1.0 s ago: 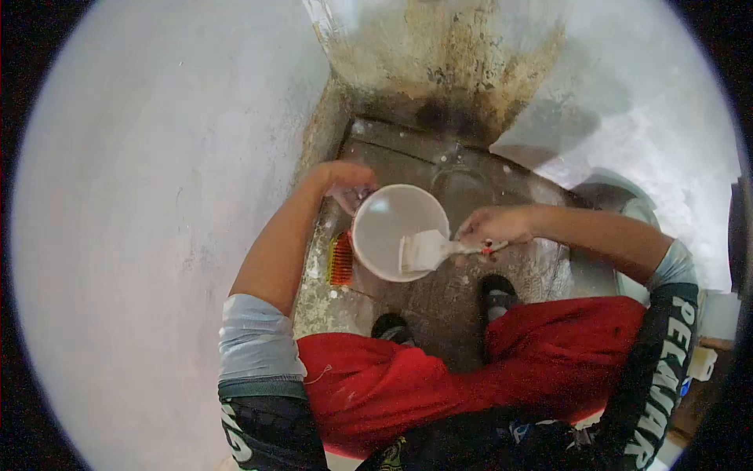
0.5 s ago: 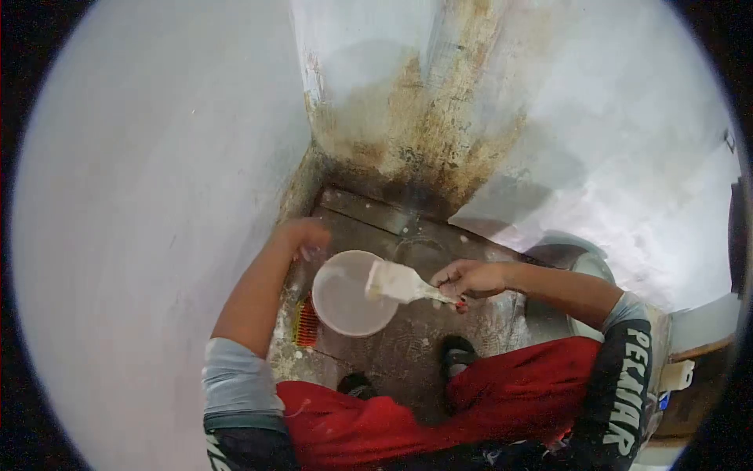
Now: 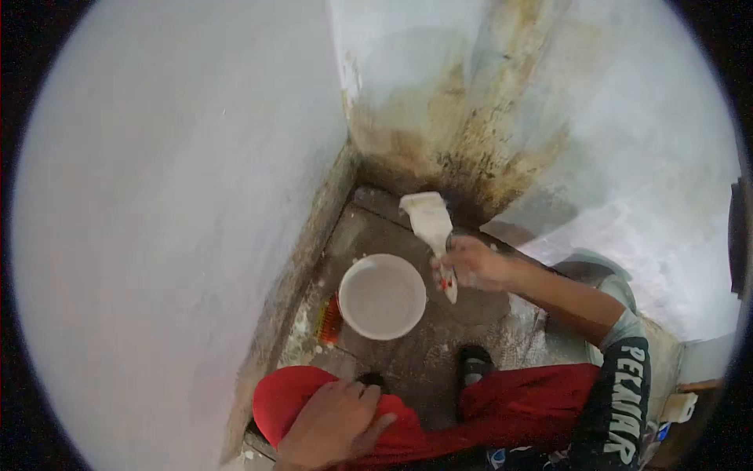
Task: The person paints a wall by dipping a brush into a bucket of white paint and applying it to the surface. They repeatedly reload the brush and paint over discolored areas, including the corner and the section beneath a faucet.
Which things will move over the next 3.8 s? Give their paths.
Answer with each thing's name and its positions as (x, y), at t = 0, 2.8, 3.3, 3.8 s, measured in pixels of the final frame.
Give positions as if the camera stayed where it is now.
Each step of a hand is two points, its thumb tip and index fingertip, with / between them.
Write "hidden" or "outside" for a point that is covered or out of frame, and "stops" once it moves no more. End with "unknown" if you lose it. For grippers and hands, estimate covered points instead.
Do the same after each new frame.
wide white paintbrush: (434, 233) (470, 246) (476, 243) (517, 219)
right hand: (443, 255)/(433, 250) (469, 253)/(467, 261) (470, 249)/(467, 257) (511, 236)/(502, 245)

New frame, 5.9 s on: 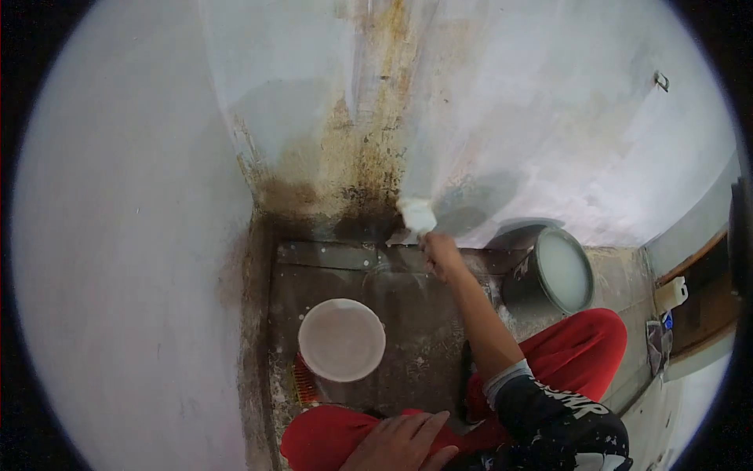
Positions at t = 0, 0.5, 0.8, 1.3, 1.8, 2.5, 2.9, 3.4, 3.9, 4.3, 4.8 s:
wide white paintbrush: (420, 221) (447, 156) (415, 225) (421, 229) (412, 243) (422, 190) (325, 238) (332, 304) (343, 321) (343, 320) (301, 285)
right hand: (426, 229)/(424, 238) (450, 176)/(445, 188) (418, 234)/(413, 243) (425, 236)/(422, 245) (415, 252)/(413, 258) (426, 215)/(422, 227) (358, 233)/(367, 240) (357, 291)/(361, 286) (365, 310)/(363, 295) (366, 315)/(360, 301) (333, 306)/(318, 297)

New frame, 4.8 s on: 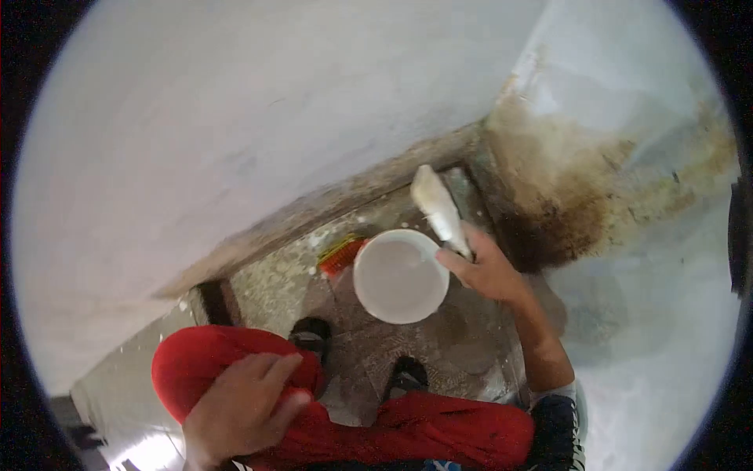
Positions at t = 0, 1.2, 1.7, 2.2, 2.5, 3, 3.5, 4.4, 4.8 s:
wide white paintbrush: (441, 212) (416, 197) (430, 195) (429, 196) (433, 202) (418, 217) (349, 294) (287, 345) (304, 338)
white paint bucket with red handle: (401, 277) (401, 277) (401, 276) (399, 278) (403, 276) (383, 296) (310, 343) stops
left hand: (311, 401)/(298, 361) (305, 318)/(299, 321) (339, 262)/(364, 268) (342, 271)/(364, 277) (349, 276)/(367, 282) (314, 284)/(336, 292) (242, 318)/(266, 342) (271, 377)/(278, 371) (292, 398)/(291, 390)
right hand: (437, 256)/(437, 236) (429, 221)/(432, 212) (436, 221)/(440, 221) (436, 223)/(438, 224) (442, 228)/(445, 231) (429, 246)/(432, 247) (360, 331)/(354, 317) (300, 361)/(308, 344) (315, 353)/(326, 348)

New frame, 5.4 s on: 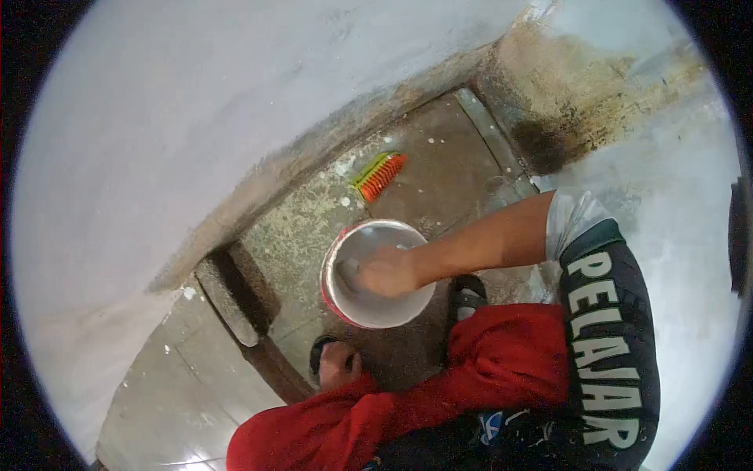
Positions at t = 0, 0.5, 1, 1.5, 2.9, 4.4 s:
wide white paintbrush: (351, 274) (362, 282) (371, 277) (413, 226) (477, 96) (470, 91)
left hand: (358, 355)/(353, 351) (359, 354)/(353, 349) (358, 354)/(352, 350) (360, 355)/(356, 349) (300, 354)/(272, 344) (306, 345)/(278, 339)
right hand: (379, 283)/(378, 279) (390, 287)/(388, 281) (403, 272)/(406, 268) (458, 205)/(459, 222) (487, 109)/(490, 101) (484, 94)/(485, 105)

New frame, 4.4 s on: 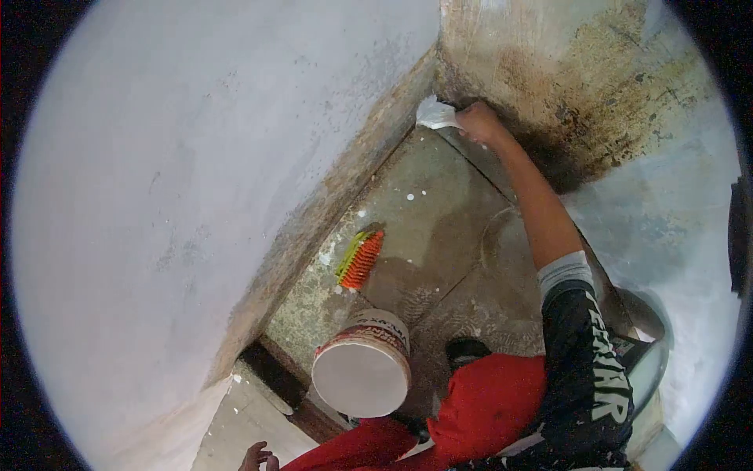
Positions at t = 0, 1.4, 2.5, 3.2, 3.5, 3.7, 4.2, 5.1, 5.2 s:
wide white paintbrush: (439, 115) (439, 109) (459, 31) (435, 101) (448, 51) (429, 114) (354, 251) (358, 366) (360, 366)
left hand: (272, 459)/(266, 447) outside/(265, 456) outside/(271, 455) outside/(269, 456) outside/(268, 454) outside/(267, 456) outside/(284, 470) outside outside
right hand: (456, 113)/(463, 125) (455, 107)/(458, 112) (484, 51)/(478, 54) (455, 101)/(461, 108) (471, 73)/(463, 84) (450, 117)/(452, 123) (395, 270)/(398, 244) (369, 373)/(362, 362) (371, 372)/(362, 360)

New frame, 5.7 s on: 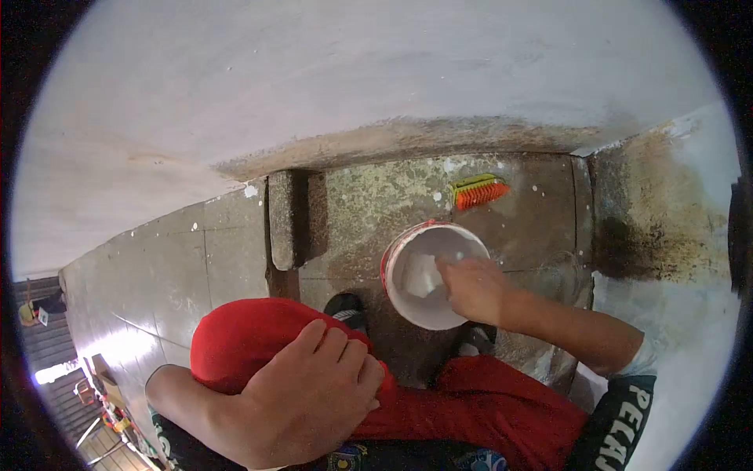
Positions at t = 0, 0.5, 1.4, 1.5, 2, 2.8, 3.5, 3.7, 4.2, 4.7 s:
wide white paintbrush: (424, 274) (500, 271) (576, 183) (575, 180) (567, 172) (578, 168) (582, 166) (602, 161) (614, 151) (585, 165)
left hand: (372, 403)/(357, 370) (389, 384)/(381, 333) (376, 370)/(363, 325) (376, 365)/(365, 321) (382, 341)/(370, 299) (389, 333)/(375, 292) (388, 338)/(375, 294) (381, 335)/(366, 294) (387, 336)/(372, 295) (386, 335)/(378, 291)
right hand: (451, 285)/(445, 262) (532, 294)/(528, 276) (576, 202)/(584, 202) (576, 199)/(584, 199) (568, 190)/(576, 189) (576, 188)/(584, 191) (583, 182)/(591, 183) (595, 182)/(603, 186) (614, 170)/(619, 174) (591, 179)/(596, 184)

